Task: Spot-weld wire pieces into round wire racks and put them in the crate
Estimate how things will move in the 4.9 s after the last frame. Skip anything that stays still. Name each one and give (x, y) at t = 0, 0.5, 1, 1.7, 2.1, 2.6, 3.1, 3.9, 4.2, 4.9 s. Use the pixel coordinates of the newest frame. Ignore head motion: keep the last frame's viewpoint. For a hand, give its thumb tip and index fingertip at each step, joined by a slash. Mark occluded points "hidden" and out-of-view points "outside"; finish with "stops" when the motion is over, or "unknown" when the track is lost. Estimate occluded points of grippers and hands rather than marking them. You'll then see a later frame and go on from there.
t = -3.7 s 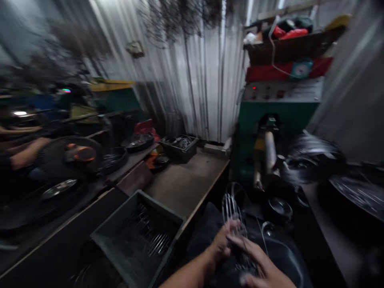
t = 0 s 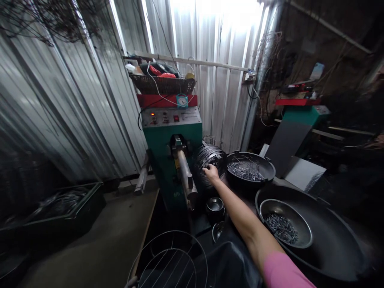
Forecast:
round wire rack: hidden hidden hidden (169, 282) (172, 287) (169, 269) (176, 260) (183, 257) (189, 247) (196, 220)
large wire ring: (210, 166) (244, 159) (248, 189) (194, 282) outside (170, 267) (176, 257) (182, 250) (188, 240) (196, 216)
right hand: (203, 168)/(203, 168) (256, 151)/(256, 147) (273, 182)/(269, 179) (193, 237)/(188, 238) (188, 237)/(185, 235) (185, 273)/(182, 255) (188, 262)/(183, 263) (194, 242)/(193, 245) (198, 233)/(197, 237) (202, 213)/(204, 217)

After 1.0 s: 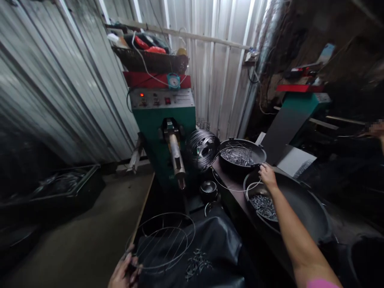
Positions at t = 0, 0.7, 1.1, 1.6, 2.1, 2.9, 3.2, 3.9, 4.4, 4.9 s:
round wire rack: hidden (160, 242) (164, 247) (159, 232) (165, 226) (171, 223) (177, 216) (186, 196) (187, 195) (186, 198)
large wire ring: (238, 172) (183, 244) (166, 248) (159, 231) (165, 224) (170, 217) (176, 211) (186, 193) stops
right hand: (260, 165)/(258, 163) (183, 211)/(180, 211) (180, 211)/(178, 210) (173, 235)/(170, 223) (176, 228)/(172, 229) (180, 212)/(180, 215) (185, 205)/(184, 208) (191, 190)/(193, 194) (191, 188)/(193, 192) (190, 187)/(192, 191)

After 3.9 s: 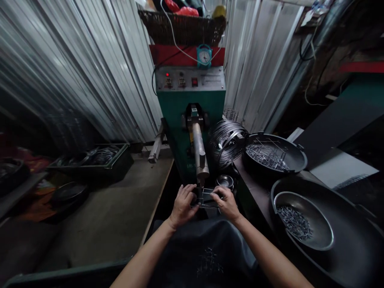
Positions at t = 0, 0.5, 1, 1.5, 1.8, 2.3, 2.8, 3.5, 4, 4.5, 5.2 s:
round wire rack: (205, 198) (206, 196) (204, 199) (205, 201) (206, 203) (204, 201) (205, 202) (198, 202) (191, 210) stops
large wire ring: (205, 194) (206, 192) (204, 194) (205, 195) (206, 196) (205, 197) (205, 199) (198, 200) (192, 207) (191, 206) (190, 204)
dark-handled pliers: hidden hidden hidden hidden hidden hidden hidden outside outside outside (215, 211)
left hand: (196, 203)/(196, 201) (196, 199)/(196, 198) (195, 197)/(195, 197) (194, 198)/(195, 196) (195, 197)/(195, 194) (218, 217)/(207, 204) (212, 206)/(204, 198) (201, 207)/(193, 199) (199, 214)/(186, 213) unknown
right hand: (212, 193)/(212, 197) (211, 190)/(213, 194) (210, 188)/(212, 193) (211, 188)/(211, 191) (217, 192)/(216, 190) (227, 202)/(225, 199) (221, 211)/(218, 205) (238, 226)/(235, 212) outside outside (209, 211)/(210, 202)

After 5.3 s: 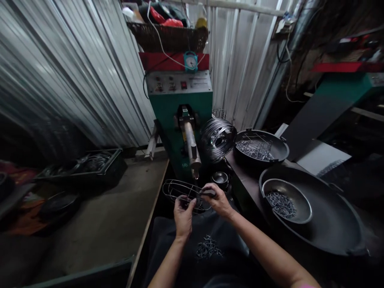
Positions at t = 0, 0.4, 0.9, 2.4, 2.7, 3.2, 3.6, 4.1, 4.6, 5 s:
round wire rack: (185, 194) (193, 190) (194, 186) (196, 191) (196, 188) stops
large wire ring: (185, 192) (193, 187) (194, 184) (196, 189) (196, 185) (197, 186) (198, 186) (199, 188) (197, 186) (197, 185)
dark-handled pliers: (207, 192) (208, 185) (207, 184) (212, 186) (209, 182) (217, 181) (227, 189) (219, 190) (207, 180) (205, 176)
left hand: (195, 199)/(188, 198) (198, 194)/(191, 193) (198, 190)/(192, 189) (189, 189)/(183, 189) (187, 185)/(183, 185) (189, 189)/(184, 187) (202, 193)/(191, 188) (201, 191)/(196, 193) (193, 187)/(190, 190) (190, 185)/(192, 188)
right hand: (202, 196)/(202, 191) (204, 190)/(204, 185) (204, 188)/(203, 184) (209, 191)/(209, 187) (207, 186)/(206, 183) (212, 184)/(212, 182) (224, 190)/(225, 188) (212, 192)/(213, 189) (204, 183)/(204, 181) (204, 179)/(205, 177)

